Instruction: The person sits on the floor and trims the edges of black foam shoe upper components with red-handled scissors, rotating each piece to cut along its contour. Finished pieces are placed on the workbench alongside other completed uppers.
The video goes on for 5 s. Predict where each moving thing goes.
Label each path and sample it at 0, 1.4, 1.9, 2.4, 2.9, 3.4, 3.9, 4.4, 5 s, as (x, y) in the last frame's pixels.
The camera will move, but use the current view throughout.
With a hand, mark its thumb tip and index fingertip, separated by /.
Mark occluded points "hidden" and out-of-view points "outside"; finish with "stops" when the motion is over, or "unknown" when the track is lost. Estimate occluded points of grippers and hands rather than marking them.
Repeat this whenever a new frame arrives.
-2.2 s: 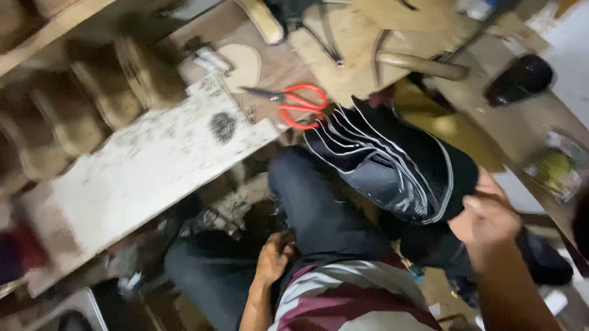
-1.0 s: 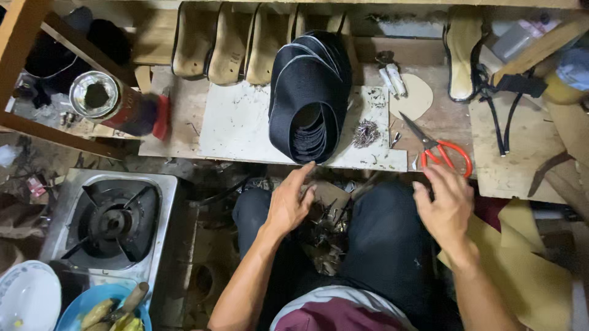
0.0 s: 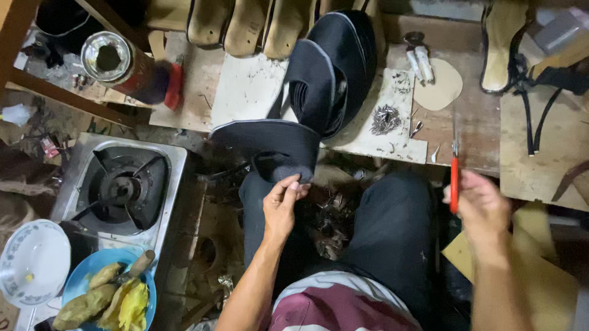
red-handled scissors: (455, 158) (377, 214) (370, 221) (361, 206) (375, 218) (382, 243) (387, 234) (392, 243) (385, 240)
black shoe upper: (276, 147) (321, 217) (325, 195) (318, 258) (312, 227) (308, 223) (304, 221) (302, 205) (308, 218)
left hand: (297, 180)/(301, 175) (301, 185)/(308, 176) (302, 161)/(309, 153) (321, 212)/(321, 200) (324, 225)/(323, 194) (316, 216)/(314, 185) (315, 222)/(316, 186) (318, 228)/(317, 178) (320, 216)/(305, 178)
right hand: (452, 185)/(459, 166) (359, 231)/(364, 222) (352, 236)/(358, 229) (345, 233)/(356, 219) (360, 245)/(371, 230) (380, 270)/(392, 238) (391, 267)/(403, 230) (401, 270)/(410, 236) (387, 271)/(398, 236)

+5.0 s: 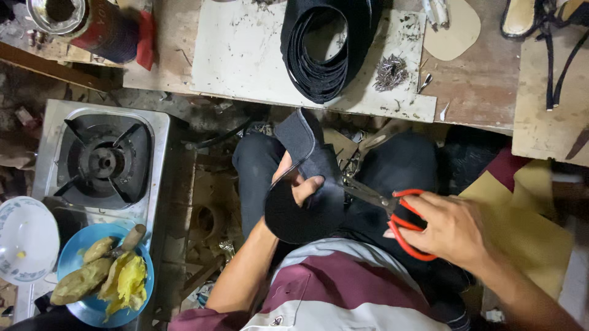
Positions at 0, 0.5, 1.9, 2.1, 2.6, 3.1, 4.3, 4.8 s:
red-handled scissors: (387, 204) (364, 203) (356, 211) (369, 194) (375, 186) (382, 175) (361, 207) (359, 204)
black shoe upper: (306, 184) (321, 176) (316, 187) (309, 189) (324, 230) (338, 193) (305, 221) (304, 220)
left hand: (319, 181)/(302, 142) (328, 185)/(303, 142) (324, 190)/(312, 148) (324, 185)/(321, 159) (326, 194)/(325, 176) (321, 177)/(321, 156) (311, 189)/(302, 163) (315, 194)/(309, 167)
right hand: (388, 234)/(400, 198) (358, 227)/(376, 202) (356, 224)/(356, 222) (362, 210)/(358, 214) (362, 210)/(370, 201) (367, 197)/(370, 183) (360, 229)/(369, 202) (362, 224)/(368, 200)

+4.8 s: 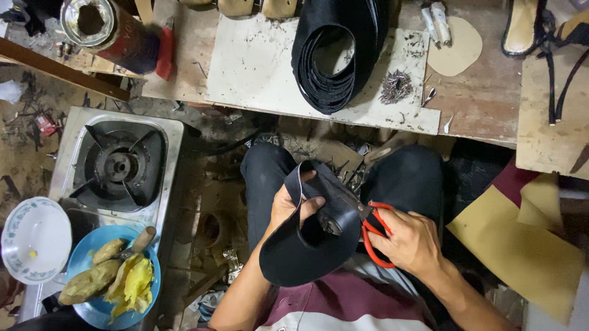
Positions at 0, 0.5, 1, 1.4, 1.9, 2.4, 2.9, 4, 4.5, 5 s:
red-handled scissors: (364, 213) (368, 217) (364, 216) (364, 215) (366, 218) (370, 209) (380, 207) (366, 216) (363, 213) (371, 201)
black shoe upper: (309, 228) (314, 223) (310, 226) (309, 225) (307, 223) (295, 216) (297, 213) (304, 214) (302, 218) (306, 218)
left hand: (321, 203)/(315, 176) (321, 196)/(311, 168) (323, 205)/(316, 175) (323, 204)/(316, 177) (319, 205)/(313, 179) (320, 207)/(310, 169) (316, 212)/(312, 182) (320, 195)/(310, 161) (323, 201)/(311, 166) (317, 191)/(304, 166)
right hand: (366, 234)/(373, 210) (368, 242)/(378, 216) (364, 240)/(373, 216) (363, 236)/(371, 215) (365, 239)/(376, 215) (369, 233)/(384, 210) (382, 232)/(395, 203) (365, 238)/(375, 215) (361, 236)/(372, 215) (361, 237)/(369, 211)

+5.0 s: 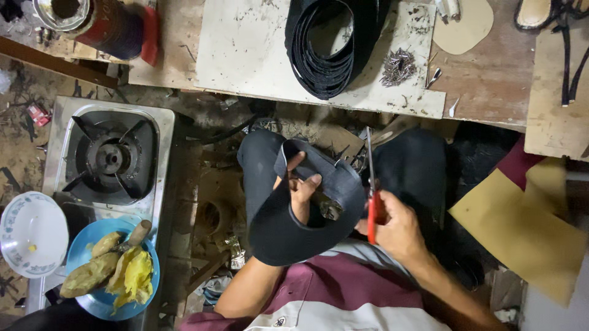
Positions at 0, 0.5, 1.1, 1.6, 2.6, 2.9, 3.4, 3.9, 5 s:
red-handled scissors: (372, 188) (401, 175) (382, 140) (380, 172) (378, 213) (376, 211) stops
black shoe upper: (306, 207) (324, 222) (331, 216) (314, 219) (296, 211) (296, 212) (293, 203) (297, 207) (293, 204)
left hand: (316, 179)/(303, 154) (329, 207)/(331, 185) (336, 193)/(340, 186) (329, 193)/(327, 167) (316, 183)/(302, 156) (316, 185)/(301, 156) (313, 188)/(293, 153) (321, 193)/(302, 156) (310, 180)/(309, 157)
right hand: (361, 225)/(370, 198) (361, 200)/(384, 169) (365, 180)/(374, 156) (364, 199)/(374, 181) (376, 240)/(385, 231) (370, 238)/(391, 211) (369, 234)/(391, 208) (370, 231)/(390, 200) (373, 236)/(389, 215)

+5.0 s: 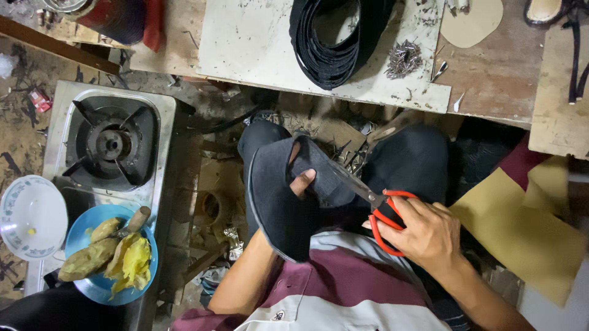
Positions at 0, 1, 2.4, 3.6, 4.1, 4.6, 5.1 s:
red-handled scissors: (376, 201) (369, 196) (369, 193) (381, 188) (405, 160) (432, 140) (428, 149)
black shoe upper: (293, 195) (296, 197) (303, 200) (326, 177) (345, 166) (351, 177) (190, 34)
left hand: (310, 172)/(310, 148) (321, 179)/(306, 149) (326, 187)/(314, 158) (309, 184)/(299, 148) (297, 178)/(281, 145) (278, 197)/(297, 186) (223, 100)/(207, 92)
right hand: (371, 229)/(388, 209) (364, 221)/(384, 192) (367, 216)/(382, 194) (355, 219)/(368, 192) (379, 190)/(388, 184) (401, 171)/(412, 156) (404, 165)/(414, 155)

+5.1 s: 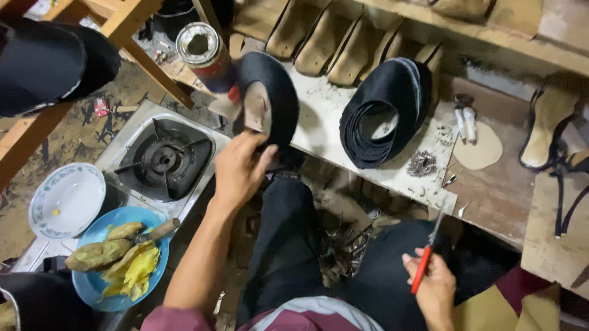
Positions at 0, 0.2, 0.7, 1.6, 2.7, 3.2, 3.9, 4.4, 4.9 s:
red-handled scissors: (429, 246) (413, 246) (394, 246) (378, 227) (381, 266) (392, 265) (388, 264) (370, 262) (366, 263)
black shoe upper: (267, 99) (277, 100) (278, 95) stops
black shoe upper: hidden hidden hidden (333, 268) (330, 244) (316, 221) (321, 228) (332, 239) (331, 241)
left hand: (272, 151)/(262, 141) (284, 123)/(282, 112) (353, 181)/(359, 166) (339, 229)/(344, 221) (328, 231)/(327, 200) (320, 236)/(321, 193) (327, 226)/(322, 186) (337, 235)/(328, 195) (337, 238)/(331, 198)
right hand: (405, 255)/(416, 248) (389, 250)/(401, 242) (380, 254)/(393, 247) (359, 250)/(369, 234) (373, 293)/(386, 268) (395, 295)/(406, 260) (385, 296)/(399, 266) (368, 285)/(376, 262) (363, 284)/(373, 259)

